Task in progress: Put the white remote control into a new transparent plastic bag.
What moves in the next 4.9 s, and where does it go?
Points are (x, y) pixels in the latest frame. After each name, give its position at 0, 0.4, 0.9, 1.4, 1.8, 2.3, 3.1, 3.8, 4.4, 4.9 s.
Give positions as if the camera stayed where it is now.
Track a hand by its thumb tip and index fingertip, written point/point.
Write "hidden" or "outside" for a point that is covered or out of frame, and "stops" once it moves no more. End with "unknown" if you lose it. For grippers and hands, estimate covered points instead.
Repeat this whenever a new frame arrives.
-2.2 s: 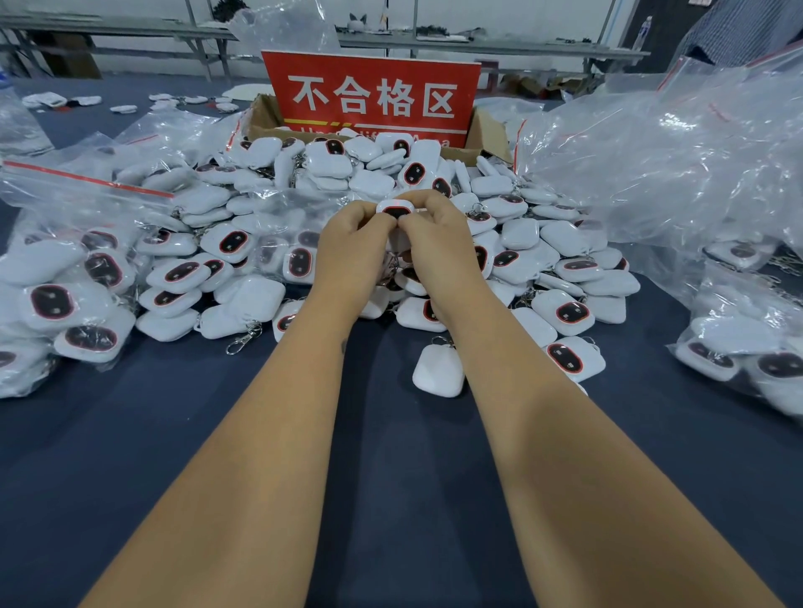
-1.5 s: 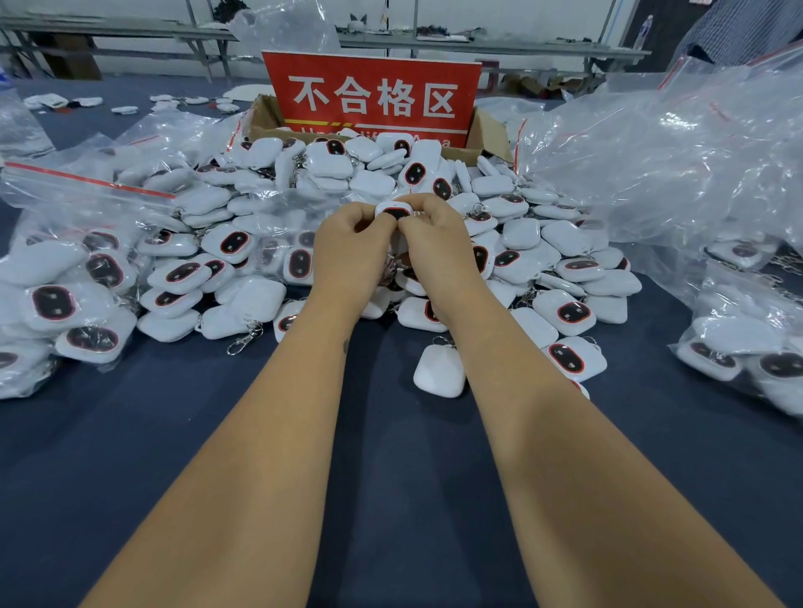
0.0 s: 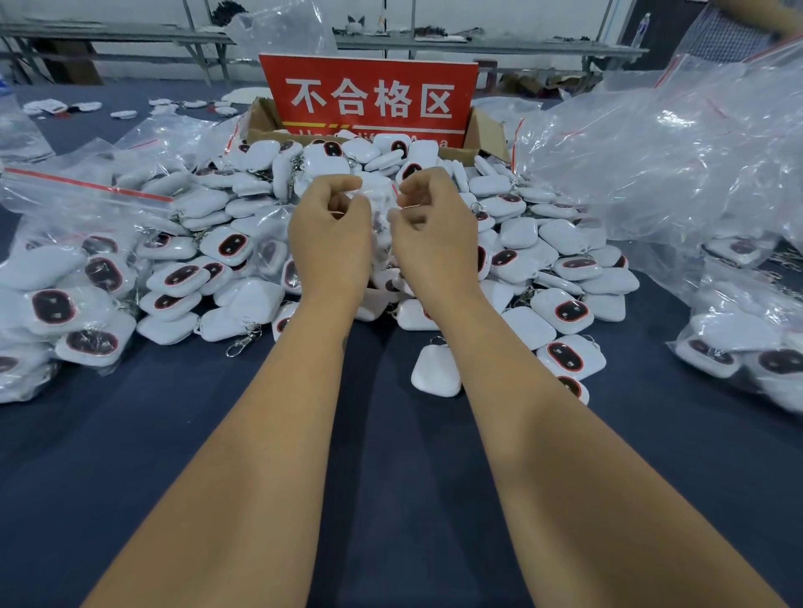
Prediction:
clear zip bag with red strip: (286, 238) (306, 164) (381, 218) (355, 225) (353, 226) (284, 246) (290, 252) stops
white keychain remote: (370, 305) (370, 305) (370, 305) (370, 305) (359, 286) (411, 211) (396, 211) (390, 211) stops
left hand: (355, 200)/(363, 179) (269, 171)/(266, 151) (363, 221)/(378, 195) (324, 224)/(342, 198) (322, 224)/(341, 200) (356, 222)/(377, 211) (369, 228)/(392, 210) (381, 213)/(396, 225) (382, 221)/(388, 225) (384, 219)/(386, 228)
right hand: (396, 213)/(400, 186) (429, 234)/(412, 213) (372, 274)/(388, 284) (352, 288)/(369, 292) (339, 288)/(373, 291) (397, 208)/(410, 196) (390, 227)/(398, 199) (396, 217)/(384, 199) (390, 221)/(379, 212) (394, 225)/(380, 208)

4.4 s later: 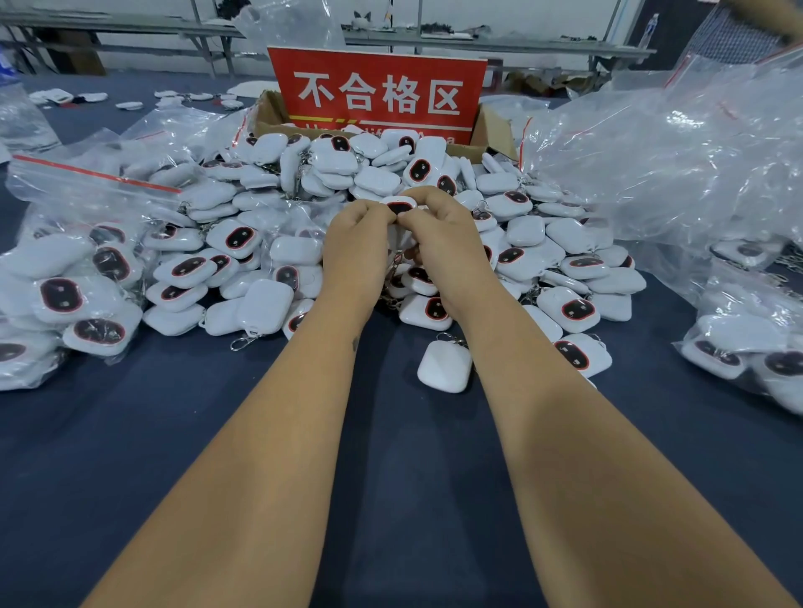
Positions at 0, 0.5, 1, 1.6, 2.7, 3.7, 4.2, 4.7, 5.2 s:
clear zip bag with red strip: (301, 244) (300, 245) (300, 245) (292, 240) (381, 218) (295, 241) stops
white keychain remote: (399, 208) (397, 208) (400, 207) (421, 173) hidden hidden hidden hidden hidden
white keychain remote: hidden hidden hidden hidden hidden hidden (418, 214) (394, 203) (402, 209)
left hand: (390, 216)/(396, 220) (391, 215)/(393, 223) (381, 208)/(398, 214) (364, 211)/(375, 186) (354, 204)/(365, 180) (367, 242)/(389, 222) (420, 234)/(416, 215) (380, 205)/(388, 230) (384, 213)/(399, 218)
right hand: (398, 216)/(388, 207) (402, 220)/(388, 203) (401, 215)/(391, 199) (419, 184)/(429, 170) (388, 210)/(391, 184) (404, 262)/(408, 243) (422, 193)/(425, 191) (399, 223)/(400, 194) (401, 233)/(398, 199)

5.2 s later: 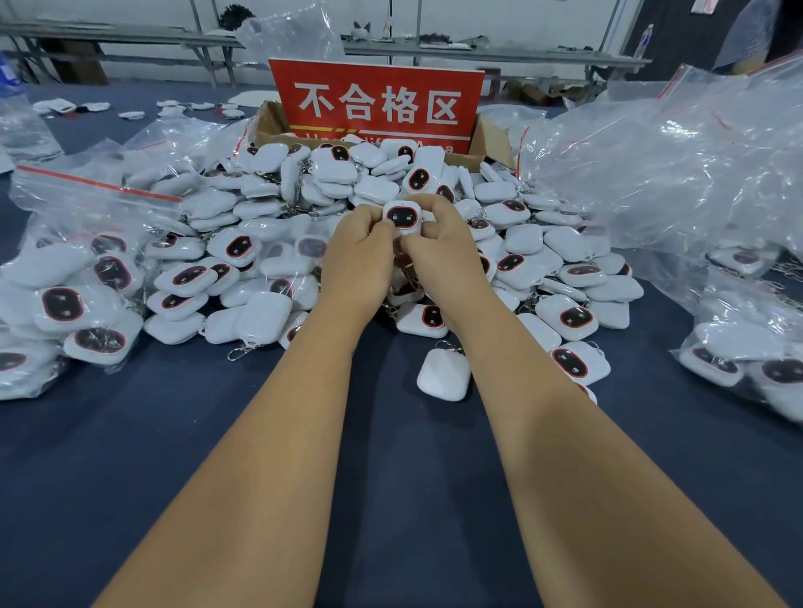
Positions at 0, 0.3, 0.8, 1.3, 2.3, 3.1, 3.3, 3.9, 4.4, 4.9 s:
clear zip bag with red strip: (299, 251) (300, 250) (300, 249) (300, 250) (298, 250) (374, 239) (375, 223) (299, 247) (292, 250) (293, 251)
white keychain remote: (401, 218) (400, 222) (401, 221) (400, 223) (446, 193) hidden hidden hidden hidden hidden
white keychain remote: hidden hidden hidden hidden hidden hidden hidden (435, 227) (406, 206) (402, 206)
left hand: (383, 222)/(398, 227) (390, 224)/(395, 235) (391, 223)/(399, 235) (388, 228)/(396, 238) (404, 231)/(393, 208) (352, 205)/(355, 183) (338, 209)/(346, 187) (368, 233)/(397, 212) (375, 235)/(405, 237) (377, 221)/(388, 235)
right hand: (400, 241)/(397, 208) (404, 250)/(391, 211) (407, 234)/(394, 208) (408, 232)/(395, 215) (449, 198)/(455, 185) (396, 210)/(377, 220) (441, 232)/(450, 199) (444, 230)/(436, 209) (401, 214)/(393, 193) (400, 221)/(409, 201)

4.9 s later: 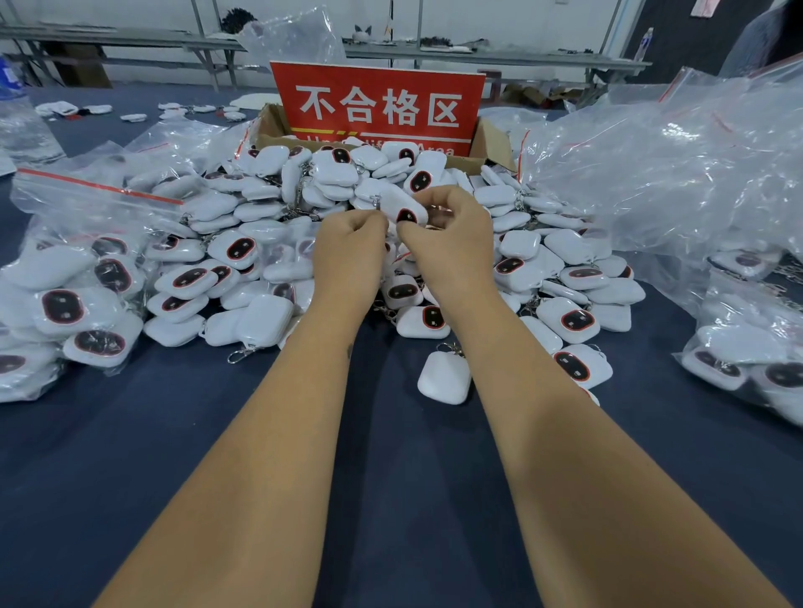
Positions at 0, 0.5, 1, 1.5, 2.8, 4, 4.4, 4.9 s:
clear zip bag with red strip: (294, 253) (293, 254) (294, 253) (295, 252) (297, 253) (377, 223) (379, 218) (384, 237)
left hand: (377, 223)/(389, 238) (370, 237)/(396, 218) (372, 227)/(388, 236) (381, 219)/(392, 232) (391, 222)/(398, 228) (351, 199)/(356, 180) (361, 208)/(370, 190) (347, 236)/(363, 207)
right hand: (401, 223)/(410, 204) (394, 215)/(398, 199) (384, 230)/(396, 198) (386, 239)/(389, 210) (403, 225)/(392, 207) (381, 227)/(377, 254) (377, 254)/(357, 242) (426, 255)/(409, 232)

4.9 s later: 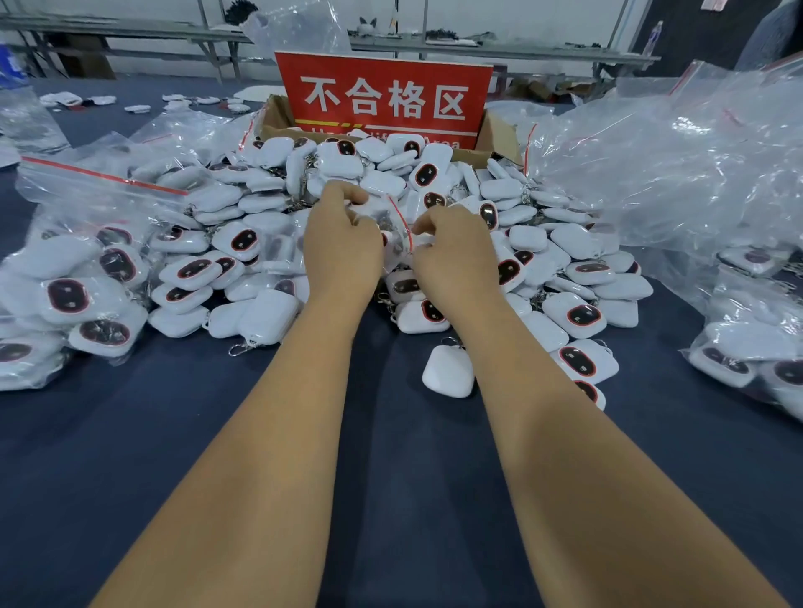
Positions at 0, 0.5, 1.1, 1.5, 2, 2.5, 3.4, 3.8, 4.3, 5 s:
clear zip bag with red strip: (389, 229) (383, 227) (386, 232) (296, 242) (298, 244) (298, 245) (298, 244) (299, 244) (301, 242) (386, 217)
white keychain remote: hidden hidden (432, 192) (409, 205) (410, 210) (409, 212) (407, 212) (404, 212) (418, 191) hidden
left hand: (352, 228)/(369, 199) (343, 217)/(372, 199) (356, 224)/(389, 197) (383, 200)/(405, 219) (386, 213)/(387, 240) (398, 211)/(392, 235) (398, 215)/(401, 234) (398, 213)/(408, 222) (369, 218)/(385, 197) (368, 197)/(380, 178)
right hand: (431, 248)/(415, 225) (431, 236)/(428, 238) (419, 195)/(419, 198) (404, 209)/(397, 209) (408, 229)/(406, 207) (405, 234)/(401, 211) (412, 218)/(401, 206) (411, 217)/(396, 205) (415, 204)/(427, 188) (386, 242)/(375, 254)

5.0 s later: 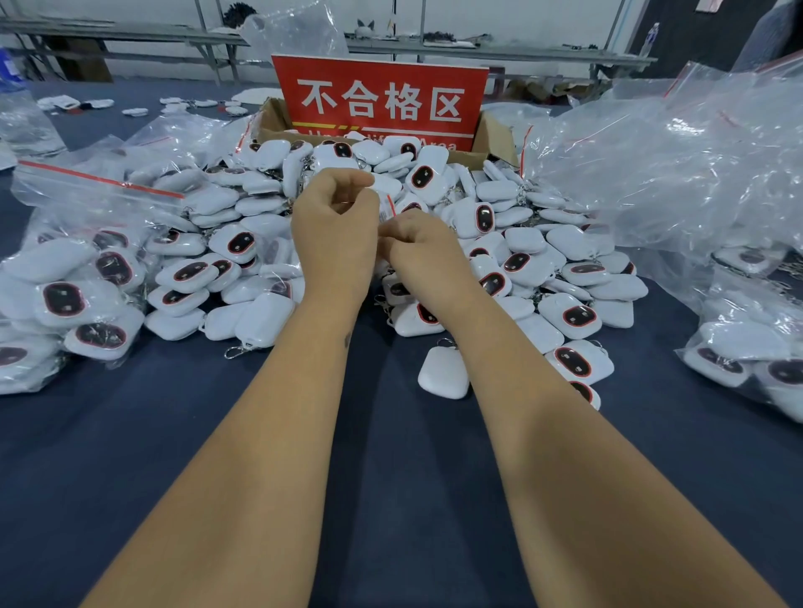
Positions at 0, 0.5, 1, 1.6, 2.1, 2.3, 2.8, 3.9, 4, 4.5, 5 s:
clear zip bag with red strip: (381, 219) (371, 232) (371, 233) (378, 238) (380, 243) (379, 247) (297, 246) stops
white keychain remote: hidden hidden hidden (409, 245) (408, 208) (408, 206) (400, 211) (403, 212) (403, 212) (403, 214) (407, 204)
left hand: (364, 200)/(375, 180) (330, 212)/(349, 183) (328, 217)/(348, 188) (337, 218)/(364, 196) (350, 214)/(379, 196) (357, 214)/(379, 191) (384, 212)/(402, 222) (395, 210)/(410, 218) (398, 210)/(412, 217) (396, 212)/(405, 222) (384, 207)/(400, 213)
right hand: (382, 244)/(371, 256) (444, 236)/(415, 217) (409, 260)/(413, 185) (407, 253)/(395, 216) (405, 225)/(426, 176) (401, 228)/(400, 206) (395, 232)/(393, 210) (408, 226)/(395, 207) (409, 226)/(396, 207) (406, 229)/(391, 208) (407, 205)/(404, 202)

